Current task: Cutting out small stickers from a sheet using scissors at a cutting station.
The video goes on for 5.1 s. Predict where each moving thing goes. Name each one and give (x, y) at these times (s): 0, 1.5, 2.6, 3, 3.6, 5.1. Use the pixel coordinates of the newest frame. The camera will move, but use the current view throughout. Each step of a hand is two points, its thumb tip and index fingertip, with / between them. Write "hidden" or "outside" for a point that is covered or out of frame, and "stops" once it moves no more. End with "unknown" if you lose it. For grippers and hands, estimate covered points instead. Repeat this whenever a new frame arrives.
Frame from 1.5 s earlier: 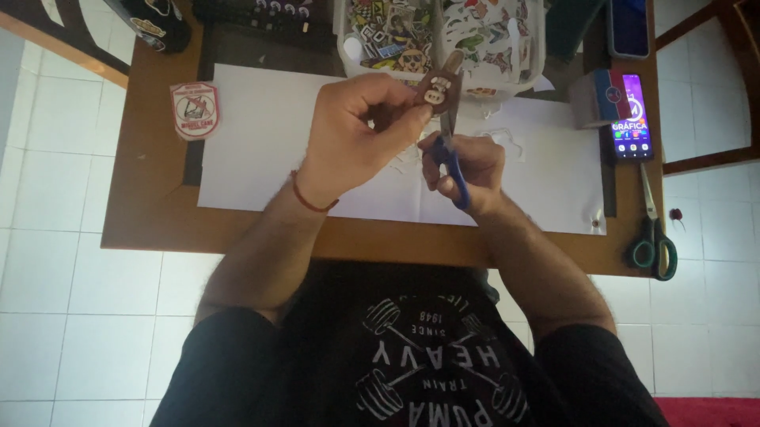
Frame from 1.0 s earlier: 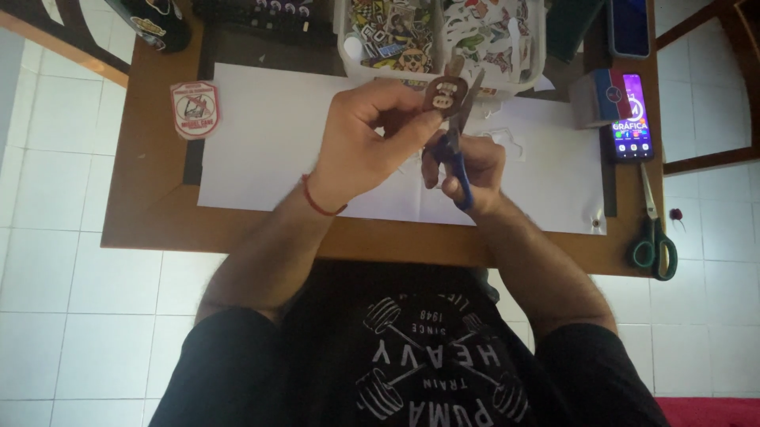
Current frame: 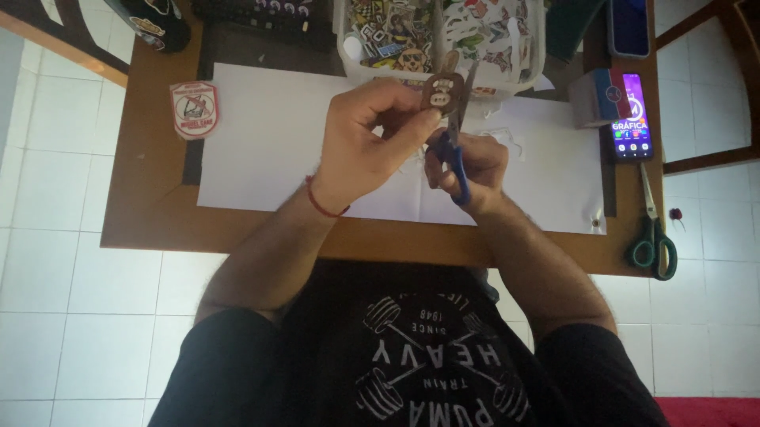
brown ape-head sticker: (442, 93) (443, 109) (439, 106) (432, 103) (439, 93) (433, 95)
left hand: (433, 114)/(425, 125) (438, 104)/(433, 114) (433, 103)/(429, 114) (425, 102)/(421, 114) (423, 96)/(431, 99) (424, 97)/(421, 107)
right hand: (443, 178)/(433, 175) (443, 187)/(417, 156) (437, 178)/(417, 154) (435, 176)/(421, 146) (434, 170)/(419, 159) (440, 176)/(424, 144)

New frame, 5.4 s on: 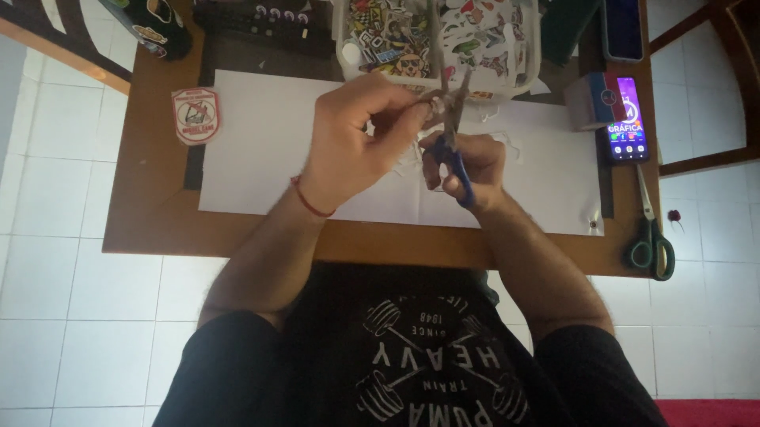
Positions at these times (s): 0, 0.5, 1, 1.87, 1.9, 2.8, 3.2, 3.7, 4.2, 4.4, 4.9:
blue-handled scissors: (450, 138) (451, 137) (448, 136) (446, 138) (446, 138) (445, 136) (440, 133) (438, 134) (439, 134) (440, 134) (433, 132)
brown ape-head sticker: (436, 104) (435, 110) (431, 112) (431, 117) (431, 117) (437, 120) (429, 124) (425, 119) (428, 120) (428, 121) (421, 125)
left hand: (424, 106)/(414, 126) (424, 110)/(414, 126) (422, 113)/(412, 125) (422, 116)/(408, 128) (422, 116)/(408, 128) (434, 105)/(433, 104) (431, 107)/(427, 101) (427, 106)/(422, 100) (431, 102)/(425, 103) (434, 103)/(429, 106) (421, 107)/(416, 109)
right hand: (446, 184)/(423, 148) (451, 183)/(426, 148) (447, 184)/(423, 155) (450, 188)/(419, 154) (450, 188)/(419, 154) (444, 185)/(419, 158) (436, 181)/(425, 170) (432, 175)/(424, 171) (435, 177)/(422, 168) (438, 180)/(420, 166) (435, 179)/(415, 159)

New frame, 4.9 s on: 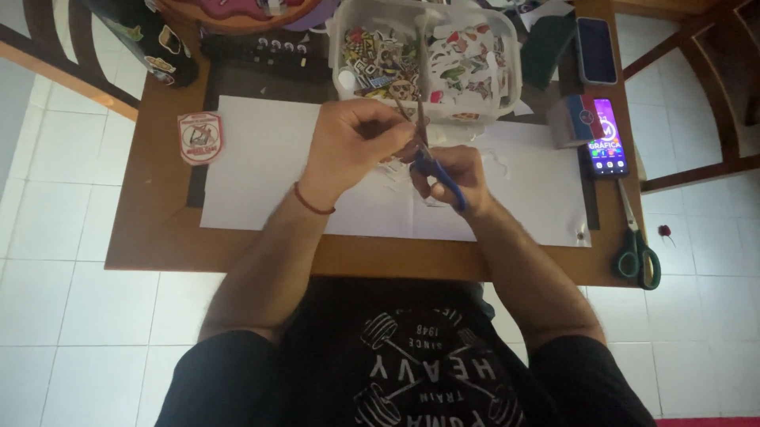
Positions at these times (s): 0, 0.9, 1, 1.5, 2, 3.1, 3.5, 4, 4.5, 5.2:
blue-handled scissors: (423, 151) (431, 154) (431, 155) (435, 152) (435, 152) (437, 153) (438, 151) (436, 149) stops
brown ape-head sticker: (411, 145) (418, 145) (424, 144) (428, 144) (428, 142) (425, 147) (424, 145) (415, 137) (408, 127) (400, 122)
left hand: (411, 129)/(406, 130) (420, 129)/(419, 130) (420, 131)/(418, 136) (426, 129)/(421, 135) (426, 128)/(419, 134) (424, 136)/(420, 137) (426, 135)/(421, 137) (419, 125)/(416, 128) (410, 118)/(408, 125) (399, 112)/(397, 117)
right hand: (426, 194)/(407, 176) (428, 191)/(413, 175) (427, 189)/(411, 177) (425, 181)/(412, 177) (421, 181)/(412, 179) (425, 183)/(416, 172) (428, 182)/(413, 169) (423, 181)/(415, 179) (424, 183)/(413, 154) (425, 188)/(410, 157)

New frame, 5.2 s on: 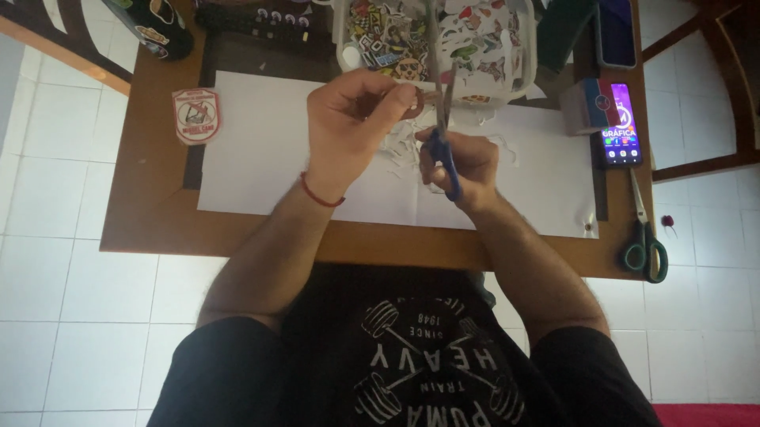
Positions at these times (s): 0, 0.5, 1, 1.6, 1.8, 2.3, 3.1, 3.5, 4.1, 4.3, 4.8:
blue-handled scissors: (441, 135) (449, 133) (449, 133) (441, 138) (452, 136) (480, 114) (438, 164) (432, 168) (432, 170) (432, 169) (442, 165)
brown ape-head sticker: (410, 102) (421, 108) (422, 107) (410, 101) (408, 101) (435, 132) hidden hidden hidden hidden hidden
left hand: (409, 91)/(406, 97) (420, 100)/(419, 104) (420, 100)/(416, 106) (410, 91)/(407, 96) (409, 91)/(407, 94) (441, 155)/(441, 101) (390, 36)/(382, 43) (457, 14)/(465, 15) (472, 30)/(477, 27) (472, 34)/(477, 29) outside
right hand: (433, 174)/(418, 140) (440, 172)/(421, 134) (439, 169)/(421, 138) (431, 174)/(417, 146) (438, 180)/(427, 145) (426, 143)/(442, 111) (415, 203)/(412, 157) (412, 209)/(407, 165) (412, 212)/(417, 163) (411, 211)/(413, 164) (422, 207)/(426, 161)

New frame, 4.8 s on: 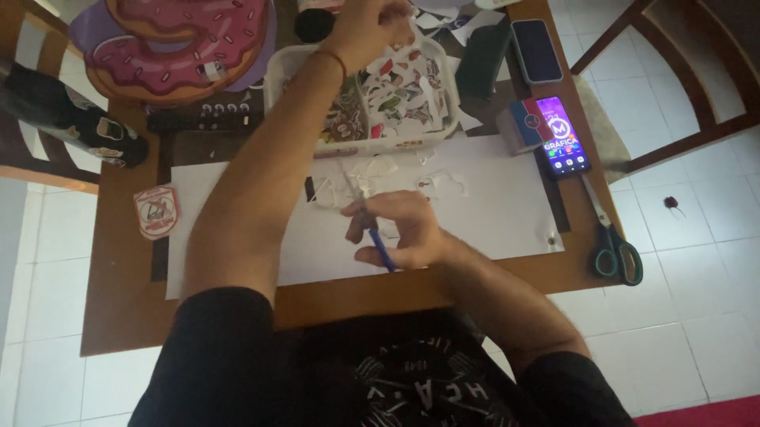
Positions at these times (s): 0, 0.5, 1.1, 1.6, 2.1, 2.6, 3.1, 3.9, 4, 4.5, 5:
blue-handled scissors: (367, 217) (443, 131) (429, 149) (371, 187) (377, 184) (380, 181) (373, 184) (371, 185) stops
peach cartoon sticker on white paper: (400, 32) (386, 141) (377, 162) (341, 139) (349, 147) (348, 144) (345, 145) (344, 146) (343, 145) (334, 146) (327, 147)
left hand: (404, 21)/(412, 14) (383, 123)/(376, 115) (367, 169)/(367, 162) (338, 150)/(337, 157) (347, 155)/(346, 164) (343, 155)/(346, 162) (344, 155)/(347, 165) (344, 159)/(347, 168) (342, 159)/(345, 174) (331, 157)/(334, 176) (323, 154)/(319, 176)
right hand: (358, 259)/(350, 217) (392, 164)/(413, 134) (379, 179)/(397, 150) (355, 232)/(344, 188) (361, 228)/(348, 187) (370, 222)/(350, 184) (371, 225)/(348, 194) (365, 223)/(348, 196) (364, 225)/(349, 198) (363, 224)/(350, 200) (366, 224)/(355, 204)

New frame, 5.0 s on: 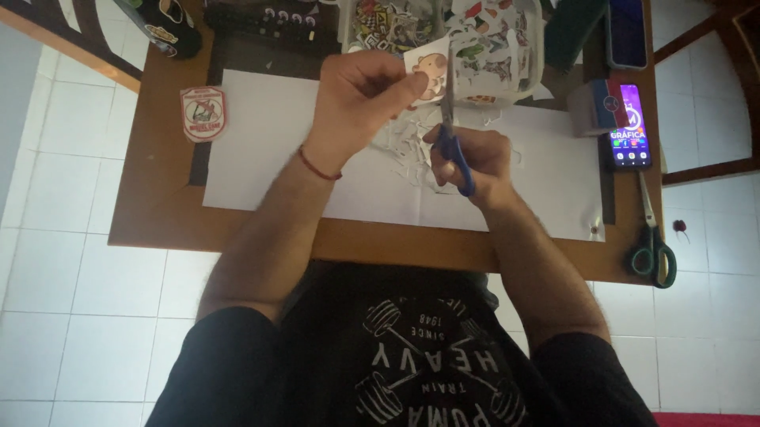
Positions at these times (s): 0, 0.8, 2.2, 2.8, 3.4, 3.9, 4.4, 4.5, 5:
peach cartoon sticker on white paper: (429, 71) (431, 93) (426, 96) (447, 93) (442, 90) (435, 83) (444, 63) (442, 60) (448, 70)
left hand: (424, 79)/(409, 103) (427, 98)/(405, 114) (426, 102)/(401, 115) (445, 104)/(426, 122) (444, 104)/(421, 120) (430, 92)/(415, 108) (442, 89)/(440, 94) (432, 83)/(434, 88) (440, 87)/(436, 98)
right hand: (439, 167)/(427, 145) (450, 178)/(426, 151) (446, 180)/(428, 148) (445, 167)/(429, 138) (442, 164)/(430, 135) (440, 163)/(431, 138) (440, 155)/(435, 134) (434, 154)/(432, 131) (439, 150)/(432, 123)

